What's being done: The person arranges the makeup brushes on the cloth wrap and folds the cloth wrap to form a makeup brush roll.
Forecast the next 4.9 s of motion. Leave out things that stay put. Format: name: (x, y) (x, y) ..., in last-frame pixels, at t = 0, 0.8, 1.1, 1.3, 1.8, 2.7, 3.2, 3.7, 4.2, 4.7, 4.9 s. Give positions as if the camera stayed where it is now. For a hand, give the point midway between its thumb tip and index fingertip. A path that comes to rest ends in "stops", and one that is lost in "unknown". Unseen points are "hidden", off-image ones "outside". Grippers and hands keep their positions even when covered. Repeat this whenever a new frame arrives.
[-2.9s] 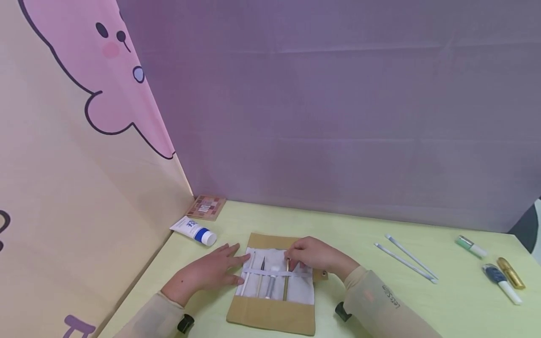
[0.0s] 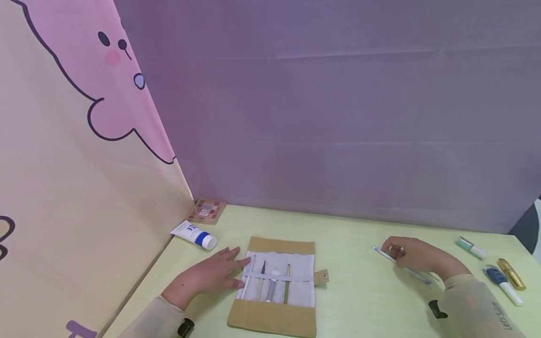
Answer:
pale blue makeup brush: (402, 265) (393, 262) (384, 256) (375, 252) (349, 242) (307, 240) (301, 246) (300, 253) (299, 257) (299, 255) (300, 252)
right hand: (380, 255) (369, 253) (361, 247) (351, 240) (333, 225) (298, 222) (293, 230) (291, 237) (291, 241) (291, 240) (290, 236)

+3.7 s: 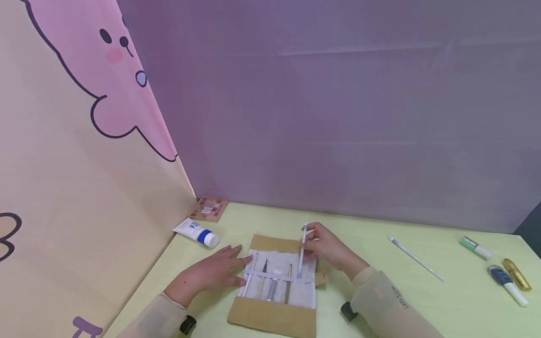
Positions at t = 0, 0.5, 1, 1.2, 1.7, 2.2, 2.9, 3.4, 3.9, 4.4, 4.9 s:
pale blue makeup brush: (302, 252) (301, 257) (301, 255) (302, 251) (300, 258) (298, 268) (297, 274) (296, 283) stops
right hand: (293, 235) (293, 240) (294, 239) (292, 235) (291, 238) (289, 244) (287, 252) (287, 261) (295, 238) (354, 220) (393, 235)

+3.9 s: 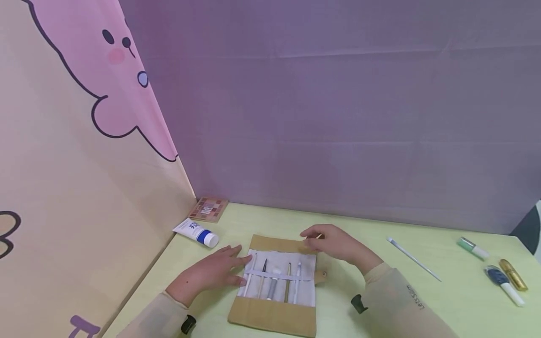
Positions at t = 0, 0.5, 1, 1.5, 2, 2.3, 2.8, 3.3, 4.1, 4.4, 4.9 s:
pale blue makeup brush: (414, 259) (414, 259) (414, 259) (416, 259) (413, 257) (410, 257) (407, 258) (391, 240) (337, 230) (316, 242) (313, 252)
right hand: (294, 238) (354, 220) (392, 235) (394, 248) (393, 249) (391, 249) (385, 248) (374, 229) (326, 215) (308, 222) (304, 232)

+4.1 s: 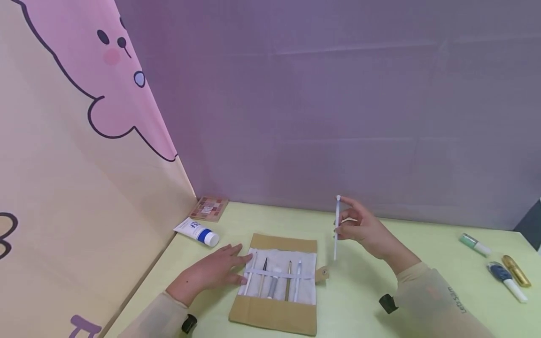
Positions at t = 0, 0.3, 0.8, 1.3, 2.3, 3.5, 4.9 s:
tan cloth brush wrap: (276, 282) (276, 282) (277, 282) (276, 282) (275, 282) (276, 282) (299, 259)
thin gold makeup brush: (289, 281) (289, 281) (289, 281) (289, 281) (289, 281) (289, 283) (307, 251)
pale blue makeup brush: (298, 281) (298, 281) (298, 281) (298, 281) (298, 281) (298, 284) (312, 245)
pale blue makeup brush: (336, 228) (316, 240) (313, 250) (311, 260) (306, 281) (308, 286) (319, 239)
right hand: (326, 213) (308, 220) (304, 231) (300, 240) (296, 265) (307, 250) (309, 262)

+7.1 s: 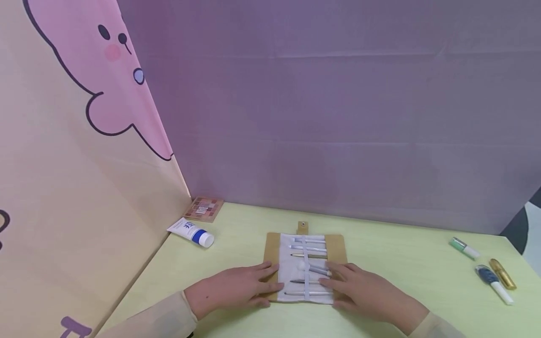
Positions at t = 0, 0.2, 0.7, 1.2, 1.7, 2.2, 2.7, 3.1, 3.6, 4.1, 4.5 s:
pale blue makeup brush: (308, 248) (308, 248) (308, 248) (307, 255) (306, 256) (305, 256) (305, 256) (305, 256) (305, 256) (305, 261) hidden
pale blue makeup brush: (310, 240) (310, 241) (310, 241) (309, 246) (307, 248) (306, 248) (306, 248) (306, 248) (306, 248) (307, 252) hidden
left hand: (269, 292) (268, 291) (264, 290) (262, 277) (264, 258) (262, 265) (263, 260) (267, 266) (271, 276) (267, 276) (267, 264)
right hand: (316, 289) (320, 292) (328, 290) (330, 286) (326, 262) (323, 266) (319, 261) (318, 267) (315, 278) (318, 275) (317, 268)

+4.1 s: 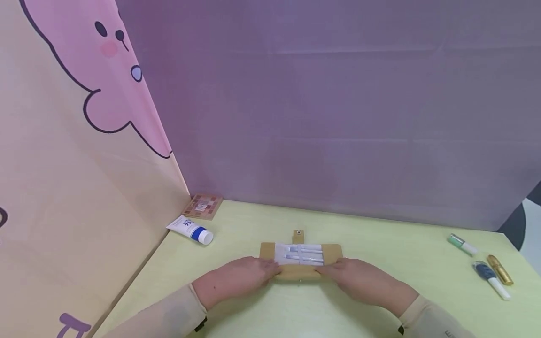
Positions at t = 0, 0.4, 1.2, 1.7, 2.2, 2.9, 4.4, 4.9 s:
left hand: (267, 273) (267, 262) (268, 255) (273, 254) (277, 262) stops
right hand: (318, 272) (316, 265) (312, 251) (295, 247) (291, 245) (292, 248) (294, 264) (298, 261)

